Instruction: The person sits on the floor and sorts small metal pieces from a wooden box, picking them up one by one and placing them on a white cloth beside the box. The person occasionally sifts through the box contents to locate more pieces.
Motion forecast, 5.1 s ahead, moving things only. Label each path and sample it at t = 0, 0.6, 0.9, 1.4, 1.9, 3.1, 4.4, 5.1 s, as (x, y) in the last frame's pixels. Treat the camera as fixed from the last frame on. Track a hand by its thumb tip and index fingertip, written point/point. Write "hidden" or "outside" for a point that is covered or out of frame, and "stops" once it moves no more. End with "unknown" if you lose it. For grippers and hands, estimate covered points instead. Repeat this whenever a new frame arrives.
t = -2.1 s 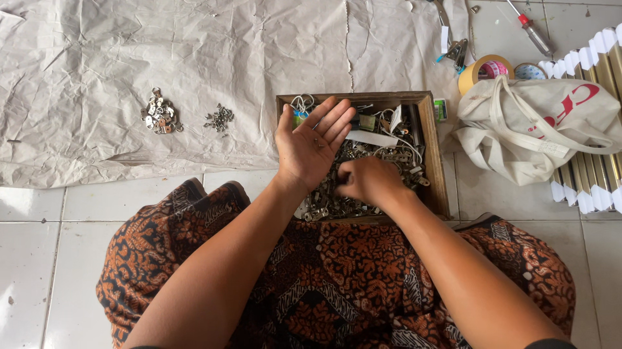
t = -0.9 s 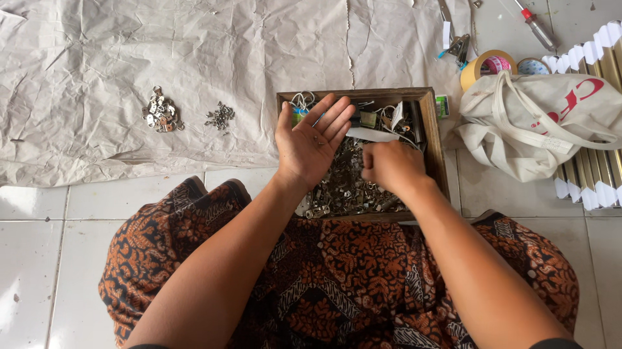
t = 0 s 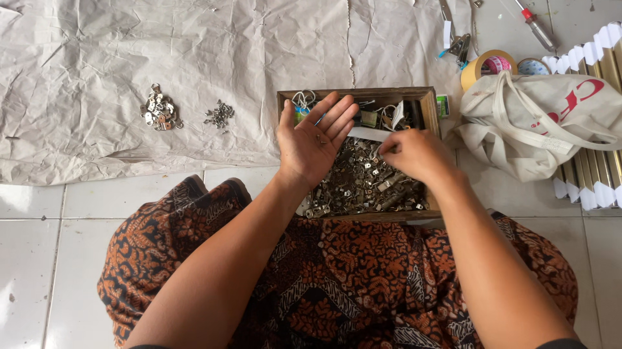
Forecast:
right hand: (382, 152)/(380, 150) (375, 165)/(379, 168) (350, 180)/(349, 180) (377, 174)/(372, 172) (369, 179)/(371, 181) (361, 181)/(357, 174) (361, 168)/(363, 167) (372, 160)/(367, 159)

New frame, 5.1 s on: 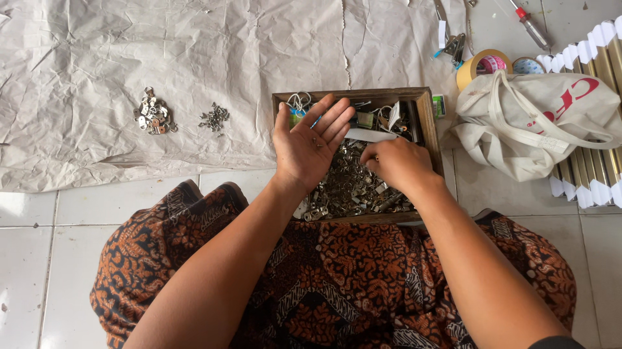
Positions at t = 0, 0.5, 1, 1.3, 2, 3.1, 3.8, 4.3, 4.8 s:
left hand: (282, 103)/(332, 96) (282, 101)/(332, 96) (283, 102)/(333, 96) (283, 102)/(333, 96) (277, 100)/(325, 92) (289, 103)/(334, 100) (264, 106)/(302, 110) (288, 111)/(307, 131) (276, 104)/(310, 121)
right hand: (368, 162)/(364, 160) (367, 167)/(362, 167) (365, 169)/(364, 172) (362, 172)/(365, 177) (360, 178)/(359, 175) (362, 132)/(362, 129) (349, 148)/(352, 147) (205, 57)/(198, 41) (378, 148)/(378, 141)

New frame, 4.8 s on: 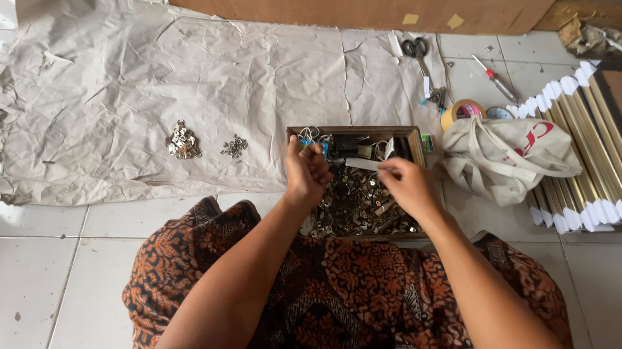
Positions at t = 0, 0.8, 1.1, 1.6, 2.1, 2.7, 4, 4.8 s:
right hand: (377, 172)/(377, 168) (364, 199)/(361, 196) (359, 195)/(355, 193) (359, 198)/(359, 200) (364, 193)/(357, 193) (362, 204)/(361, 204) (360, 197)/(355, 196) (339, 201)/(339, 199)

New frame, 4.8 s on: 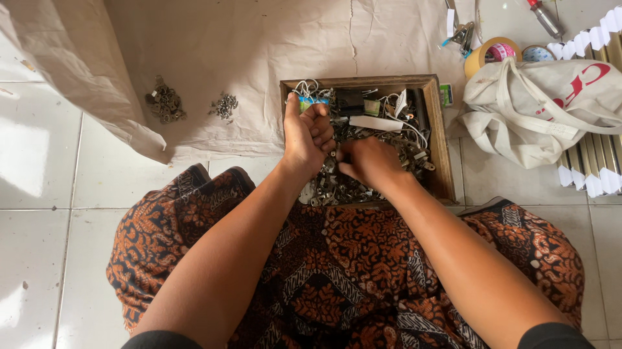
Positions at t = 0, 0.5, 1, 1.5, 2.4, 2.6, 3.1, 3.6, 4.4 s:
left hand: (290, 94)/(323, 113) (293, 94)/(324, 112) (289, 96)/(321, 113) (289, 96)/(321, 112) (309, 99)/(340, 123) (312, 104)/(342, 130) (301, 105)/(332, 129) (303, 108)/(335, 132) (303, 109)/(336, 131)
right hand: (341, 165)/(341, 163) (336, 170)/(332, 161) (369, 186)/(382, 181) (364, 181)/(375, 177) (346, 149)/(360, 157) (353, 149)/(360, 153) (359, 159)/(366, 159) (356, 156)/(365, 162) (356, 155)/(363, 164)

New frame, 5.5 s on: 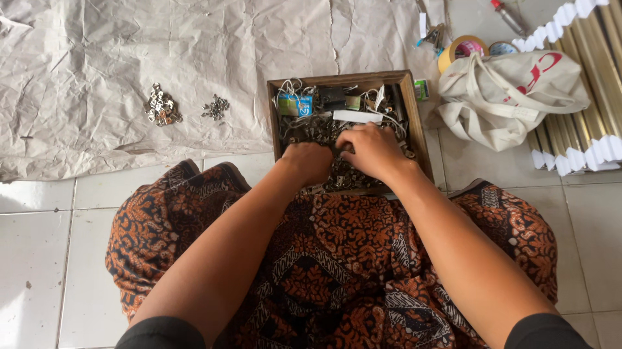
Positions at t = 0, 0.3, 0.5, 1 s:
left hand: (325, 168)/(320, 172) (316, 165)/(308, 159) (313, 156)/(310, 156) (304, 159)/(306, 160)
right hand: (344, 153)/(341, 149) (339, 169)/(334, 167) (356, 159)/(357, 160) (362, 168)/(360, 168)

